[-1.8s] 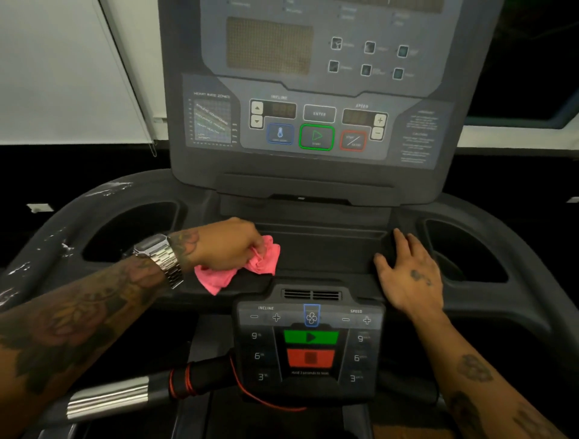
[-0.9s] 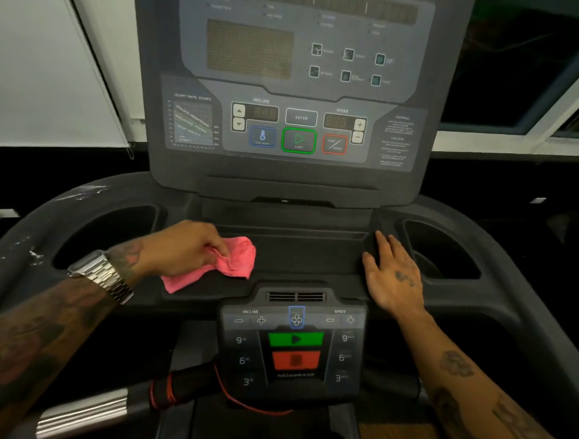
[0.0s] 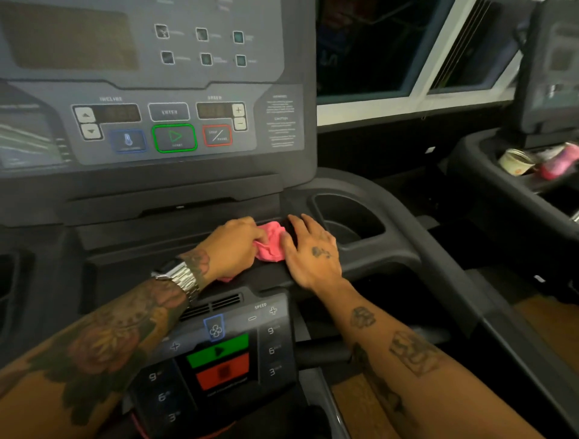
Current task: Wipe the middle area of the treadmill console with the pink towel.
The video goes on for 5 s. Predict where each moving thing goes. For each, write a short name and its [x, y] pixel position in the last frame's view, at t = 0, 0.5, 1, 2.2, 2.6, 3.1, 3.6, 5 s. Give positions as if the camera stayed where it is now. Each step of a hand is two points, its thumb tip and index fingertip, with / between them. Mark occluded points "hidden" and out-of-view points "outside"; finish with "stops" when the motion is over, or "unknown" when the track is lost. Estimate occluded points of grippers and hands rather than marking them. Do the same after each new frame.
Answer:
pink towel: [266, 244] [142, 276] [261, 236] [246, 249] [276, 225] [136, 258] [233, 236] [268, 236]
left hand: [254, 247]/[268, 244] [133, 283]/[150, 277] [253, 231]/[261, 227] [244, 250]/[254, 243] [259, 230]/[274, 213] [121, 265]/[139, 248] [215, 243]/[224, 233] [261, 244]/[270, 231]

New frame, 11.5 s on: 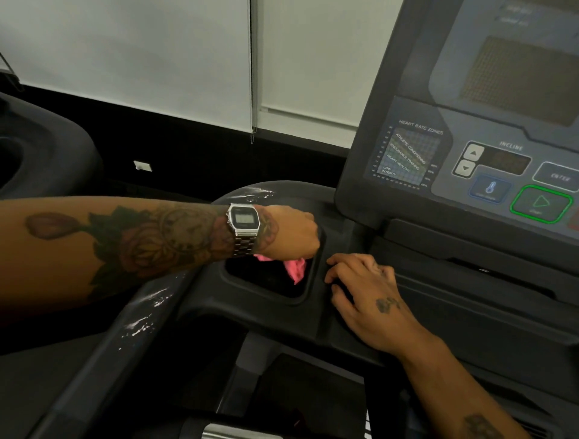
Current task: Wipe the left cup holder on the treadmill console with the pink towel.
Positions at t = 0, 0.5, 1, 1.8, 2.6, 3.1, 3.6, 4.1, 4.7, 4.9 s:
pink towel: hidden hidden [272, 275] [268, 201] [250, 212] [229, 234] [212, 267] [232, 226] [180, 309] [170, 329]
right hand: [333, 288]/[327, 285] [335, 289]/[327, 286] [335, 289]/[328, 286] [309, 258]/[311, 231] [309, 257]/[311, 230] [307, 256]/[310, 232] [310, 258]/[312, 232] [309, 258]/[312, 234] [300, 266]/[308, 237] [244, 326]/[245, 278]

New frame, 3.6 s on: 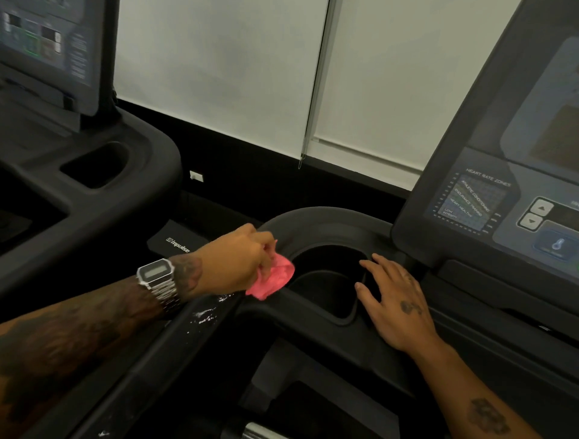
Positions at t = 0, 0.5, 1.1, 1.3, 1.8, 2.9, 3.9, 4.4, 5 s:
pink towel: [271, 275] [290, 242] [242, 308] [230, 324] [221, 318] [156, 376] [165, 382] [232, 292] [246, 295]
left hand: [257, 269]/[263, 281] [281, 235]/[291, 242] [214, 314]/[236, 319] [197, 337]/[225, 336] [186, 325]/[216, 324] [192, 392]/[169, 337] [176, 414]/[181, 355] [253, 305]/[239, 272] [264, 324]/[279, 283]
right hand: [360, 284]/[362, 260] [358, 284]/[362, 261] [350, 289]/[359, 263] [295, 335]/[300, 291] [290, 363]/[299, 293] [284, 375]/[293, 295] stops

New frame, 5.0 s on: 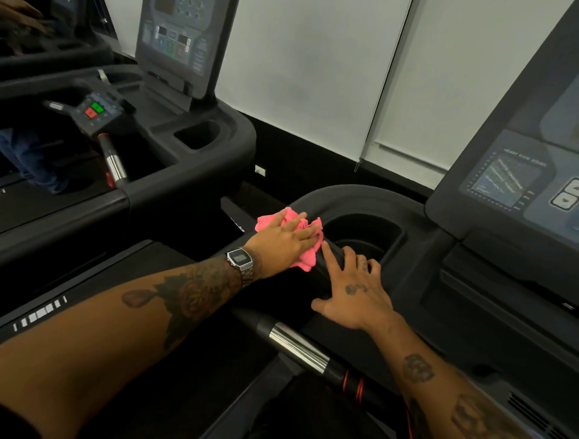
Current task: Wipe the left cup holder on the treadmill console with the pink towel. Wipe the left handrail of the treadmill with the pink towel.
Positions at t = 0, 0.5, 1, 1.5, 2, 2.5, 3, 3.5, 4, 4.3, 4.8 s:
pink towel: [292, 235] [261, 243] [154, 315] [145, 308] outside outside outside outside outside outside outside
left hand: [302, 260]/[319, 232] [277, 254]/[275, 230] [168, 333]/[169, 292] [196, 311]/[164, 287] outside outside outside outside outside outside outside/[8, 413]
right hand: [310, 299]/[326, 239] [313, 290]/[327, 239] [191, 267]/[194, 254] [186, 274]/[188, 269] [186, 273]/[192, 267] [125, 306]/[143, 304] [53, 350]/[86, 343] [55, 349]/[86, 345] [58, 349]/[81, 345] [54, 351]/[81, 347] [63, 342]/[82, 343]

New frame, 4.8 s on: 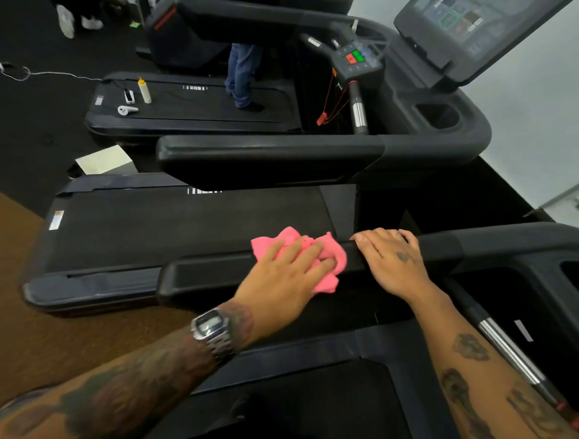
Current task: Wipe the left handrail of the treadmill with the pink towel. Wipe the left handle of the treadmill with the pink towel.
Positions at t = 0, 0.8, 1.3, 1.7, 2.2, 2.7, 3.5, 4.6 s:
pink towel: [303, 256] [319, 249] [355, 244] [415, 247] [360, 250] [460, 235] [497, 253] [456, 296]
left hand: [306, 288]/[321, 259] [352, 263]/[342, 237] [395, 267]/[379, 230] [446, 270]/[437, 237] [397, 270]/[380, 235] [492, 261]/[486, 225] [516, 255]/[504, 251] [484, 277]/[503, 239]
right hand: [362, 234]/[352, 240] [398, 232]/[394, 222] [486, 321]/[490, 321] [484, 323]/[494, 324] [480, 319]/[493, 328] [479, 321]/[493, 329] [495, 332]/[516, 308] [450, 294]/[474, 298]

